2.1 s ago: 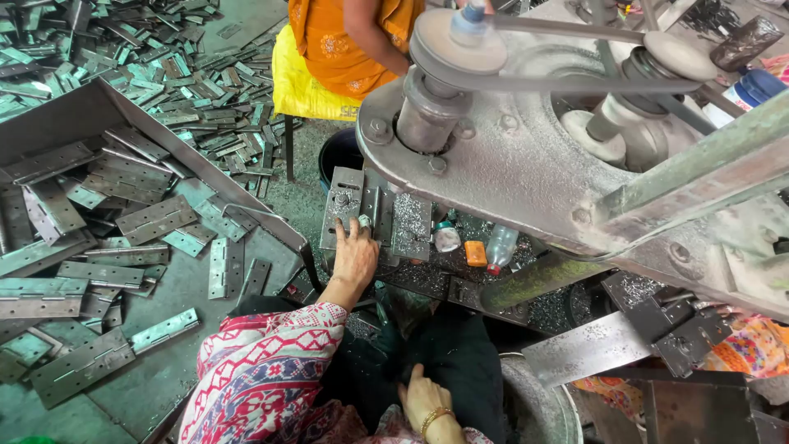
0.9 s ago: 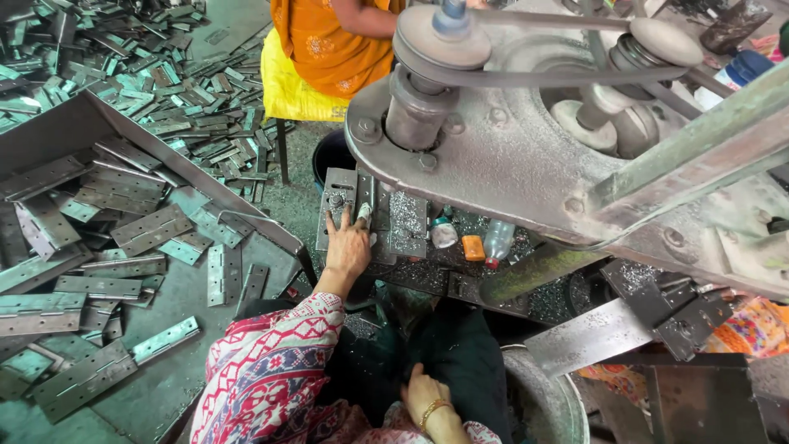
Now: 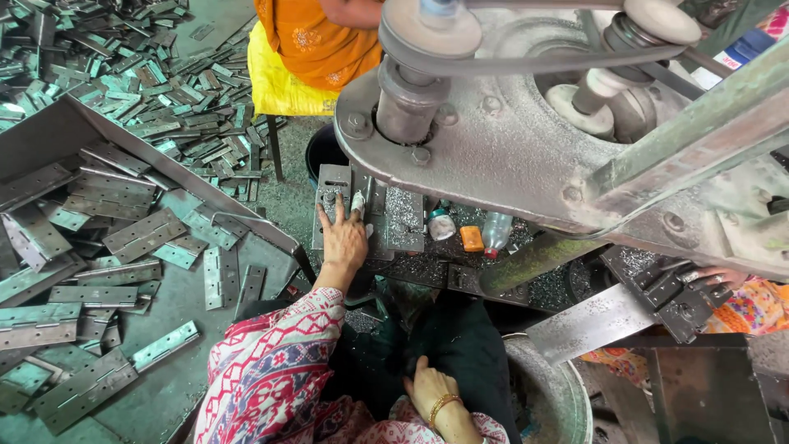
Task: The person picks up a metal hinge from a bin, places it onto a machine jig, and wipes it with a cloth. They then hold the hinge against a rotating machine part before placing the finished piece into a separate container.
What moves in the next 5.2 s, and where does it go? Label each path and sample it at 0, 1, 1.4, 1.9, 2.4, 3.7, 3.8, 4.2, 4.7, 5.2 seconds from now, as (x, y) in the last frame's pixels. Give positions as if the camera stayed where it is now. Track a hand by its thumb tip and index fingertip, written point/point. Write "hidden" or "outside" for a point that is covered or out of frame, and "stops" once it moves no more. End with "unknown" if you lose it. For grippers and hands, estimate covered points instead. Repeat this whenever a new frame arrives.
steel butt hinge: (165, 345) (165, 345) (165, 345) (191, 333) (193, 346) (377, 223) (373, 209) (369, 210) (368, 208) (364, 201)
left hand: (364, 226)/(359, 210) (360, 220)/(356, 218) (271, 226)/(266, 198) (184, 353)/(186, 322) (195, 356)/(176, 326) (369, 279)/(397, 248) (368, 266)/(395, 242) (358, 252)/(357, 237) (359, 244)/(359, 238) (362, 233)/(356, 229)
right hand: (406, 379)/(425, 366) (403, 388)/(416, 375) (405, 365)/(425, 352) (403, 358)/(418, 349) (400, 358)/(415, 355) (407, 362)/(424, 343) (406, 364)/(424, 345) (406, 370)/(429, 347) (399, 369)/(422, 351) (408, 367)/(429, 355)

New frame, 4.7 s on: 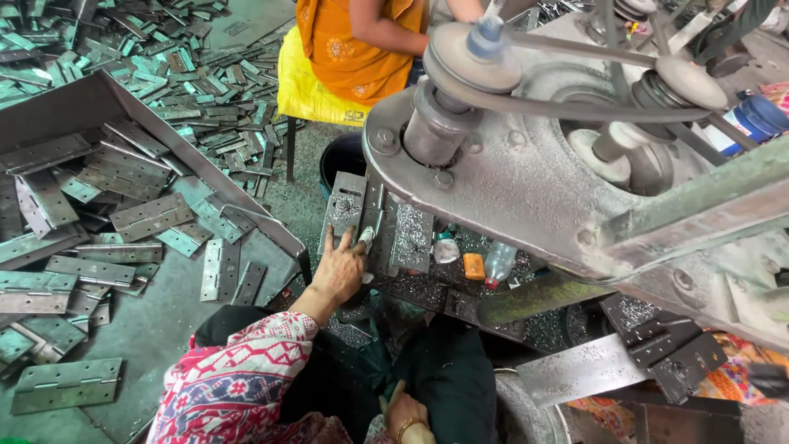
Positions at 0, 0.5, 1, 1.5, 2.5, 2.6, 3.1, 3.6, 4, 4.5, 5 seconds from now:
steel butt hinge: (376, 231) (374, 223) (378, 220) (380, 219) (381, 217) (381, 216) (380, 226) (374, 247) (385, 278) (386, 270) (372, 245)
left hand: (361, 264)/(361, 258) (366, 253)/(360, 248) (367, 255)/(363, 245) (370, 239)/(368, 237) (372, 240)/(366, 236) (375, 240)/(368, 231) (370, 255)/(364, 251) (350, 288)/(359, 272) (354, 271)/(358, 251) (359, 262)/(360, 227) (364, 270)/(360, 267)
right hand: (380, 398)/(406, 381) (392, 398)/(414, 388) (379, 397)/(406, 381) (388, 414)/(412, 390) (381, 409)/(407, 390) (380, 405)/(405, 387) (394, 398)/(415, 393) (390, 395)/(414, 391) (410, 344)/(423, 328) (405, 300)/(411, 287) (391, 358)/(403, 336)

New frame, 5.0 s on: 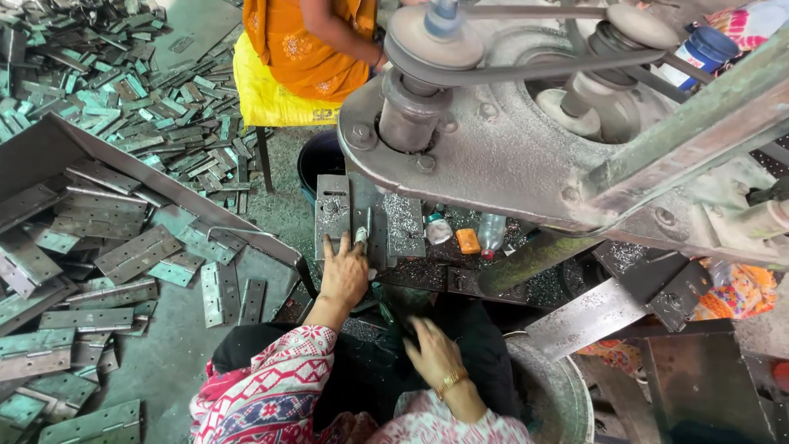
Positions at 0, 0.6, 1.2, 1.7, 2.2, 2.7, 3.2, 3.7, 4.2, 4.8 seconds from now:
steel butt hinge: (369, 237) (370, 229) (368, 218) (370, 206) (368, 202) hidden hidden hidden hidden hidden
steel butt hinge: (221, 294) (221, 294) (221, 294) (221, 294) (221, 294) (221, 294) (212, 290) (208, 298) (117, 371) (374, 248)
left hand: (364, 263)/(359, 261) (371, 265)/(359, 258) (372, 248)/(359, 243) (367, 237)/(364, 233) (365, 225)/(360, 225) (349, 229)/(343, 207) (228, 313)/(204, 306) (217, 322)/(180, 312) (103, 365)/(91, 347) (371, 296)/(396, 276)
right hand: (406, 341)/(413, 319) (401, 372)/(415, 353) (400, 379)/(415, 361) (408, 382)/(423, 357) (411, 389)/(424, 364) (404, 379)/(420, 356) (404, 370)/(411, 353) (406, 364)/(414, 349) (403, 362)/(411, 348) (407, 366)/(418, 345)

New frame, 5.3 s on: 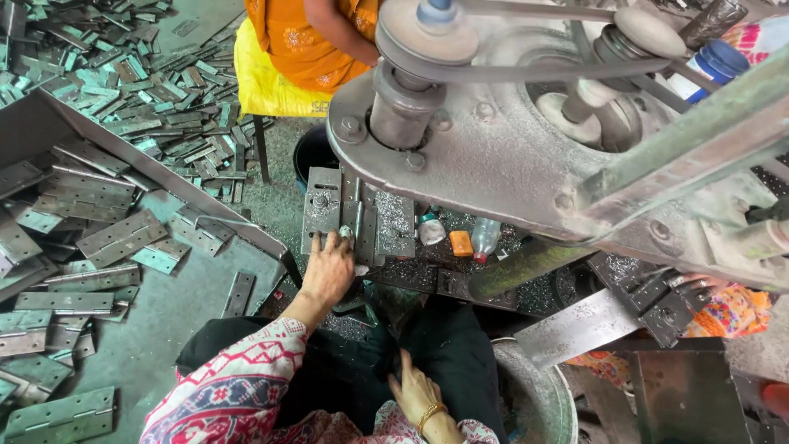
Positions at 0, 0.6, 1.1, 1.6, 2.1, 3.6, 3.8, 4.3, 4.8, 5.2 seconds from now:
steel butt hinge: (359, 232) (357, 224) (352, 214) (353, 214) (354, 209) (357, 196) (352, 203) (350, 235) (347, 272) (382, 247)
left hand: (349, 265)/(345, 248) (356, 264)/(350, 255) (357, 249)/(349, 241) (362, 256)/(357, 246) (357, 248)/(352, 239) (353, 223)/(350, 211) (357, 241)/(346, 236) (339, 284)/(345, 262) (325, 276)/(334, 255) (335, 239)/(335, 216)
right hand: (391, 375)/(405, 348) (392, 380)/(409, 348) (386, 380)/(404, 351) (392, 379)/(409, 349) (395, 384)/(412, 348) (393, 381)/(405, 351) (393, 378)/(405, 347) (390, 380)/(403, 346) (382, 322)/(391, 300) (402, 273)/(409, 263)

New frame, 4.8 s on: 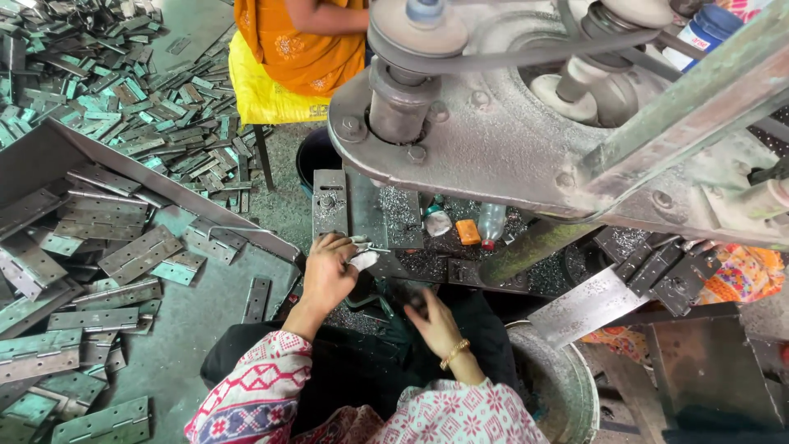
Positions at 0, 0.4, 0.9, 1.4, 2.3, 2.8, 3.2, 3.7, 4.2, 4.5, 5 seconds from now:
steel butt hinge: (374, 259) (404, 236) (373, 227) (373, 219) (374, 215) (368, 205) (372, 196) (372, 195) (372, 193) (372, 192) hidden
left hand: (351, 266)/(358, 246) (357, 231)/(355, 209) (376, 262)/(367, 242) (367, 249)/(363, 246) (368, 248)/(364, 244) (369, 236)/(360, 231) (375, 226)/(368, 224) (377, 234)/(367, 223) (374, 218)/(363, 207) (374, 220)/(364, 212) (297, 257)/(282, 233)
right hand: (407, 308)/(414, 287) (423, 259)/(429, 250) (399, 296)/(399, 276) (410, 364)/(425, 338) (415, 365)/(429, 335) (409, 368)/(423, 340) (418, 362)/(428, 329) (410, 365)/(423, 336) (409, 370)/(423, 340) (407, 369)/(421, 340) (411, 347)/(420, 323)

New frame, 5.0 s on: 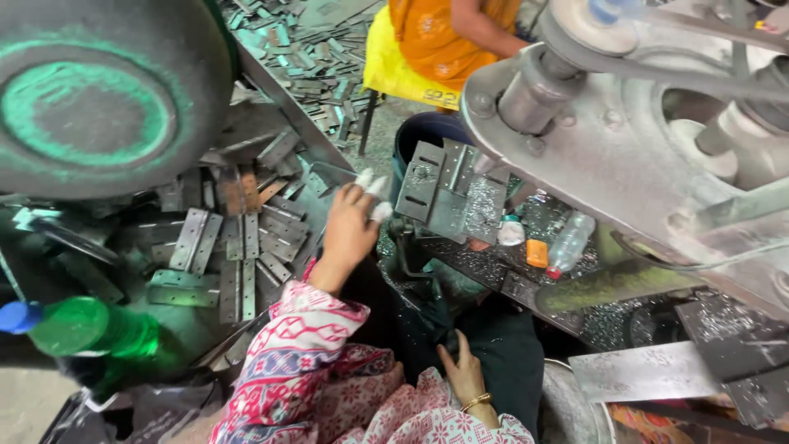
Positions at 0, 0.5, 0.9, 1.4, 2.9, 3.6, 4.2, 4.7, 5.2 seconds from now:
steel butt hinge: (238, 291) (232, 279) (229, 285) (215, 287) (450, 220) (451, 206) stops
left hand: (379, 218)/(376, 192) (249, 308)/(232, 294) (240, 306)/(210, 293) (206, 301)/(179, 274) (434, 251)/(436, 228) (435, 241)/(433, 232) stops
right hand: (442, 347)/(457, 330) (437, 344)/(451, 328) (437, 345)/(452, 329) (438, 346)/(452, 329) (435, 353)/(455, 334) (430, 359)/(450, 344) (438, 356)/(457, 339) stops

